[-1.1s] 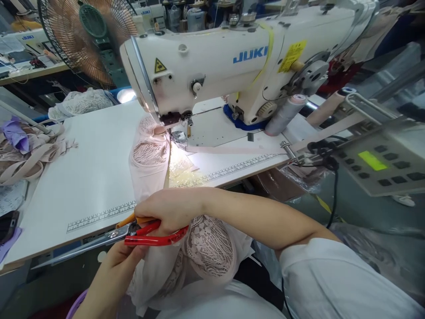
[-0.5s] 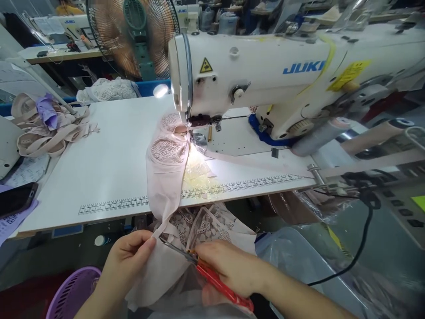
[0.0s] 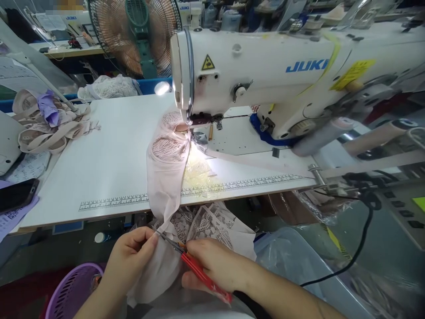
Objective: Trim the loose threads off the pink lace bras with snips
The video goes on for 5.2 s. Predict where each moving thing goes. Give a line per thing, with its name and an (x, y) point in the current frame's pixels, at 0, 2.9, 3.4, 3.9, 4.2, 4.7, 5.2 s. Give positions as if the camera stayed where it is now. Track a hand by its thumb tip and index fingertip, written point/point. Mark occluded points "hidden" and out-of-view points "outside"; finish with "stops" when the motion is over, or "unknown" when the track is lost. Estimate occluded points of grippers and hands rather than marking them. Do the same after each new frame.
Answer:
red and orange handled scissors: (187, 255) hidden hidden (224, 276) (232, 281) (242, 250) (235, 221)
pink lace bra: (159, 270) hidden hidden (182, 273) (179, 282) (199, 267) (211, 275)

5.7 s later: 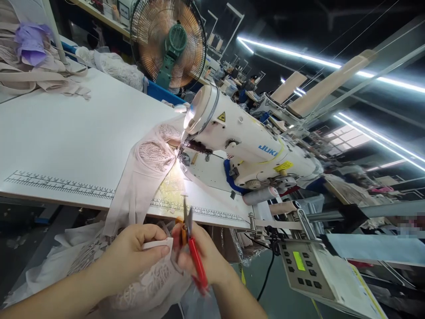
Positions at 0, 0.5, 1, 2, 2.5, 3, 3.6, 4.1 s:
red and orange handled scissors: (190, 241) (184, 262) (183, 262) (181, 260) hidden hidden (185, 247) (184, 249)
pink lace bra: (153, 285) (143, 280) (138, 281) (137, 279) (138, 279) (144, 272) (142, 277) (141, 279)
left hand: (172, 246)/(163, 256) (165, 241)/(155, 247) (160, 240)/(154, 246) (167, 240)/(151, 251) (168, 240)/(157, 252) (162, 238)/(148, 251) (156, 242)/(153, 251) (159, 244)/(156, 252)
right hand: (173, 253)/(176, 242) (172, 292)/(192, 269) (173, 285)/(193, 273) (169, 290)/(188, 267) unknown

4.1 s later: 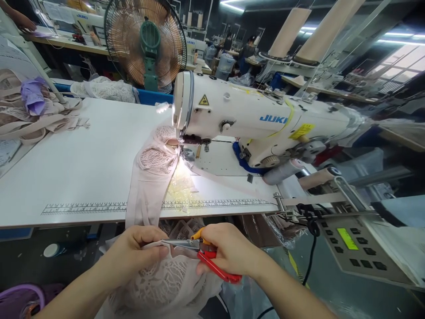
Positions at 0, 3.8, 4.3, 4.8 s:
red and orange handled scissors: (201, 248) outside (219, 258) (219, 263)
pink lace bra: (161, 284) outside (136, 294) (178, 264)
right hand: (191, 269)/(216, 251) outside (203, 255)/(208, 251) (207, 258)/(210, 258)

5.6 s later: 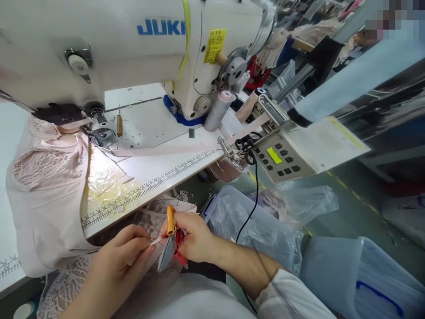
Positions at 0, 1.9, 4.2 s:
red and orange handled scissors: (171, 239) (256, 222) (8, 310)
pink lace bra: (48, 177) (48, 177) outside
left hand: (150, 248)/(153, 255) outside unknown
right hand: (161, 243)/(165, 240) (247, 222)/(253, 222) outside

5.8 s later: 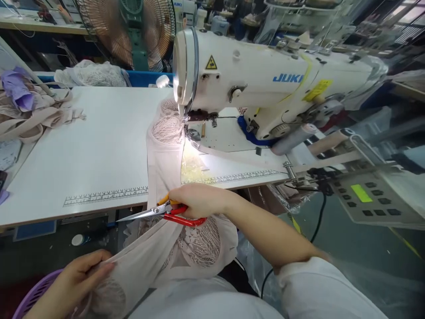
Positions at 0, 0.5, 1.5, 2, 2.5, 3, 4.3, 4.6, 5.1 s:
red and orange handled scissors: (165, 211) (142, 230) (142, 214) (142, 218) (192, 251) (178, 249) (252, 223) (239, 222) (188, 246)
pink lace bra: (143, 261) (158, 261) (159, 255) (162, 259) (156, 258) (152, 261) (165, 264) (181, 259) (160, 267)
left hand: (116, 257)/(112, 273) (154, 242)/(161, 239) (148, 232)/(142, 237) (153, 230)/(155, 236) (150, 231)/(157, 235) (151, 229)/(145, 250) (148, 246)/(152, 254) (161, 249)/(163, 261) (128, 257)/(151, 249)
right hand: (182, 212)/(181, 210) (170, 234)/(168, 229) (162, 220)/(170, 212) (160, 225)/(166, 214) (193, 285)/(205, 258) (181, 280)/(194, 256) (232, 225)/(235, 233) (221, 220)/(222, 218) (188, 257)/(203, 247)

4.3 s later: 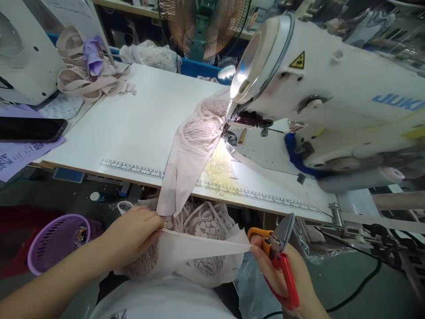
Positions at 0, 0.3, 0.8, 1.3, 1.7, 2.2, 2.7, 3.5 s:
red and orange handled scissors: (277, 253) (261, 246) (197, 244) (214, 258) (248, 229) (231, 222) (230, 223) (218, 239)
pink lace bra: (169, 251) (188, 254) (167, 252) (171, 256) (202, 270) (203, 266) (189, 256) (184, 253)
left hand: (159, 227)/(160, 235) (172, 236)/(169, 248) (141, 229)/(161, 231) (159, 214)/(166, 205) (196, 225)/(213, 214) (199, 226)/(201, 225) (206, 218)/(195, 224) (203, 214)/(191, 220)
right hand: (251, 244)/(251, 254) (240, 234)/(242, 233) (194, 255)/(213, 253) (207, 261)/(222, 264) (217, 238)/(218, 225) (213, 219)/(215, 216) (230, 250)/(216, 230) (207, 251)/(224, 252)

